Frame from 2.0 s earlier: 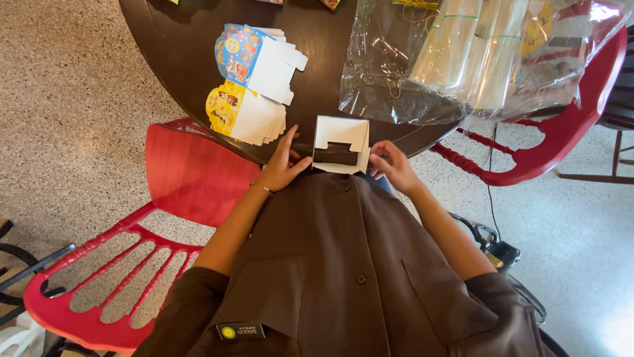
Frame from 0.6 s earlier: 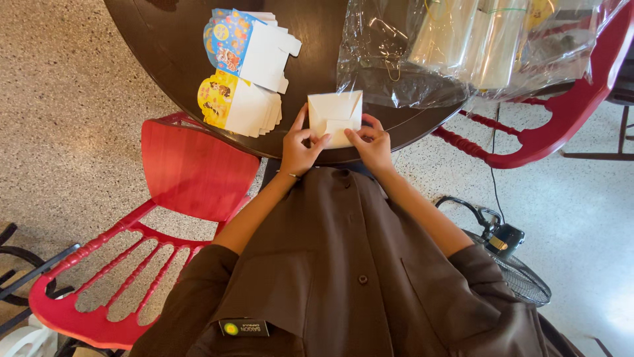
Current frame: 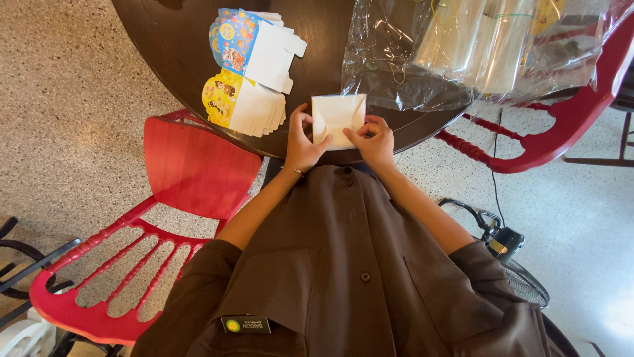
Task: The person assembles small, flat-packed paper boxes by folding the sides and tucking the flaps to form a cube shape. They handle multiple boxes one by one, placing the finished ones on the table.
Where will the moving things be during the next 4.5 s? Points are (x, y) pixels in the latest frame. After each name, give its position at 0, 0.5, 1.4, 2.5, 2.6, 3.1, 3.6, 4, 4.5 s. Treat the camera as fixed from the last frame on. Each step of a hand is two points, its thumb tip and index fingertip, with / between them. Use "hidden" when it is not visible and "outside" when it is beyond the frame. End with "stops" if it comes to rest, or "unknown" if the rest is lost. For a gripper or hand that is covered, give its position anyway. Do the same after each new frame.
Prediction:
printed paper box: (339, 121) (337, 119) (157, 33) (132, 9) stops
printed paper box: (254, 73) (254, 73) (254, 73) (245, 74) (256, 98) (337, 98) (338, 119) (338, 118) (336, 163)
left hand: (329, 136)/(308, 107) (328, 133)/(308, 107) (171, 88)/(165, 74) (205, 99)/(205, 97) (202, 105)/(203, 100) (333, 136)/(299, 89) (341, 137)/(335, 109) (331, 143)/(318, 93) (300, 177)/(313, 148)
right hand: (348, 131)/(359, 137) (347, 129)/(363, 104) (209, 85)/(183, 76) (319, 84)/(320, 68) (325, 92)/(323, 73) (335, 130)/(330, 117) (337, 146)/(336, 112) (343, 146)/(347, 118) (377, 165)/(368, 136)

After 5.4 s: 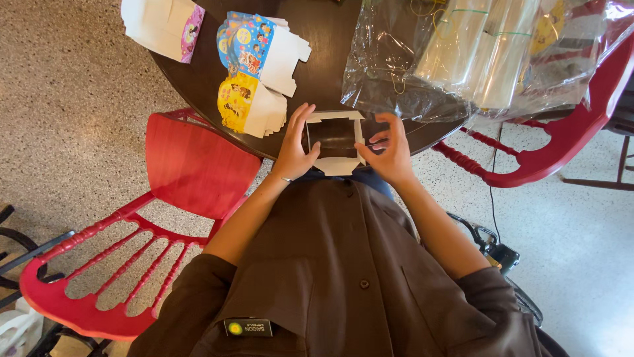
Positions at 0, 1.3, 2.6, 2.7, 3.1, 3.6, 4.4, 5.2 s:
printed paper box: (335, 143) (336, 137) (335, 141) (333, 143) (325, 133) (322, 121) (323, 123) (326, 132)
left hand: (314, 144)/(311, 109) (326, 116)/(328, 106) (319, 150)/(298, 123) (317, 158)/(294, 122) (317, 153)/(317, 151) (310, 132)/(300, 141) (314, 135)/(304, 137) (318, 142)/(292, 120)
right hand: (361, 148)/(378, 123) (348, 116)/(348, 106) (362, 135)/(364, 138) (364, 154)/(359, 135) (340, 135)/(340, 135) (338, 128)/(347, 136) (336, 132)/(348, 142) (336, 135)/(350, 107)

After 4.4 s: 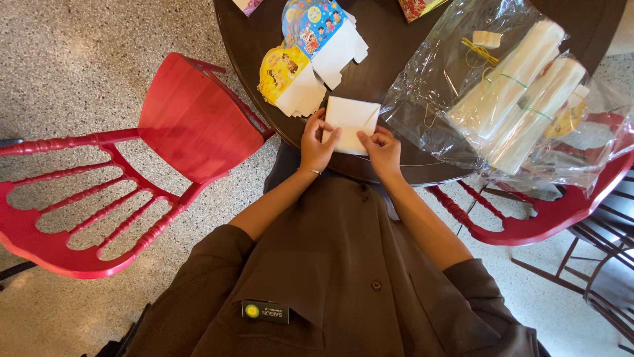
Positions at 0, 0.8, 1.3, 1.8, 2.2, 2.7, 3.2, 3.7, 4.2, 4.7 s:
printed paper box: (352, 125) (352, 134) (356, 135) (357, 138) (367, 135) (353, 128) (266, 31) outside outside outside
left hand: (338, 133)/(328, 132) (343, 141)/(323, 112) (347, 135)/(326, 113) (345, 141)/(323, 109) (348, 153)/(327, 112) (330, 141)/(313, 108) (230, 54)/(227, 34) (207, 5)/(220, 4) (210, 16)/(212, 11) (314, 108)/(288, 64)
right hand: (360, 137)/(368, 150) (360, 140)/(381, 118) (365, 136)/(384, 117) (371, 149)/(392, 120) (375, 144)/(401, 116) (367, 137)/(390, 105) (277, 53)/(277, 26) (220, 6)/outside (239, 21)/outside (343, 88)/(359, 59)

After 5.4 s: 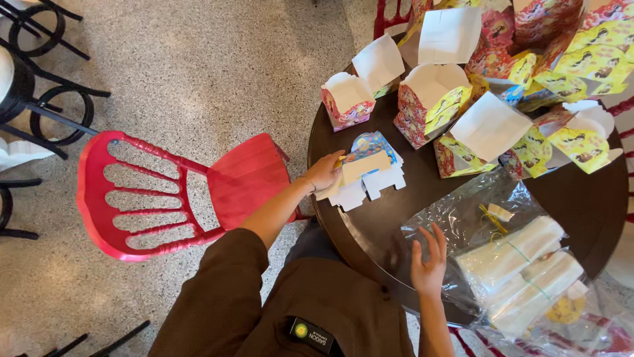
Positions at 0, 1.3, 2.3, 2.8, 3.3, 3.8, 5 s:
printed paper box: (359, 173) (386, 262) (396, 245) (382, 254) (385, 259) stops
left hand: (339, 169)/(343, 149) (349, 240)/(348, 235) (382, 232)/(393, 224) (367, 239)/(380, 234) (368, 250)/(368, 232) (365, 233)/(371, 232) (382, 243)/(386, 235)
right hand: (416, 243)/(421, 229) (405, 286)/(401, 282) (440, 266)/(443, 261) (401, 254)/(423, 231) (405, 267)/(416, 246) (409, 266)/(412, 259) (402, 257)/(410, 246)

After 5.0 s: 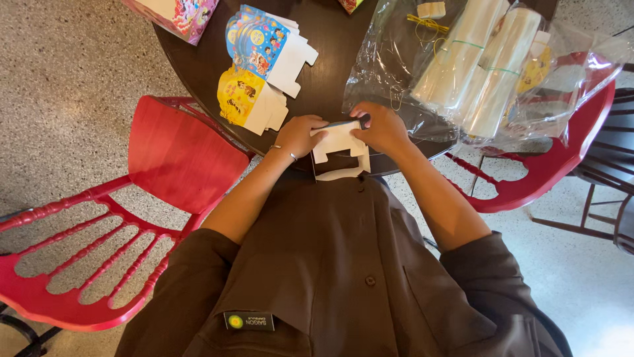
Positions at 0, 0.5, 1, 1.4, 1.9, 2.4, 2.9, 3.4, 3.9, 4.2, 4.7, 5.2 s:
printed paper box: (340, 149) (341, 146) (341, 154) (347, 146) (343, 142) (390, 181) (399, 154) (344, 146) (320, 144) (321, 148) (325, 147) (329, 142)
left hand: (328, 134)/(328, 122) (326, 119)/(326, 114) (330, 151)/(314, 121) (329, 151)/(313, 114) (326, 145)/(304, 114) (338, 158)/(335, 129) (347, 152)/(340, 116) (297, 173)/(304, 138) (316, 164)/(314, 165) (318, 157)/(301, 142) (323, 161)/(299, 138) (319, 152)/(301, 132)
right hand: (353, 134)/(355, 117) (349, 127)/(355, 110) (349, 156)/(366, 161) (356, 148)/(370, 156) (356, 143)/(365, 146) (360, 175)/(366, 181) (369, 165)/(378, 166) (358, 175)/(351, 160) (342, 156)/(346, 162) (340, 154)/(351, 164) (343, 155)/(358, 133) (343, 148)/(357, 124)

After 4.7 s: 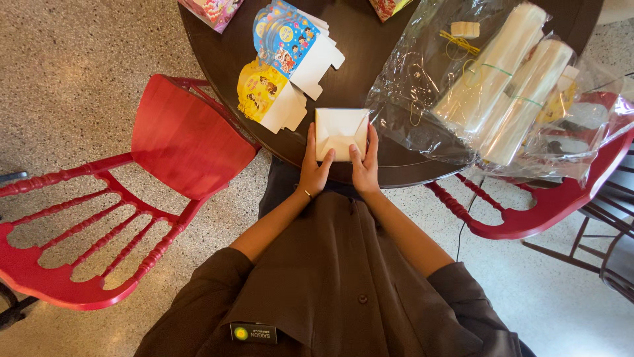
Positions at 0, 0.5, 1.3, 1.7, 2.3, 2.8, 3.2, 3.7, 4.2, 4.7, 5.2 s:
printed paper box: (341, 134) (346, 129) outside outside outside stops
printed paper box: (288, 73) (288, 73) (288, 73) (288, 73) (288, 73) (289, 61) (284, 51) (332, 88) (323, 154) (345, 118) (344, 129)
left hand: (333, 149)/(310, 123) (329, 140)/(313, 117) (170, 16)/outside outside (273, 101)/(242, 57) (287, 93)/(253, 54) (247, 72)/(243, 51) (315, 106)/(303, 69) (294, 161)/(302, 153) (316, 121)/(318, 96) (321, 124)/(332, 96)
right hand: (353, 145)/(370, 125) (354, 138)/(371, 115) outside outside (293, 54)/(318, 12) (325, 81)/(329, 61) (346, 113)/(346, 96) (343, 99)/(355, 60) (384, 148)/(367, 141) (385, 113)/(383, 93) (388, 112)/(388, 111)

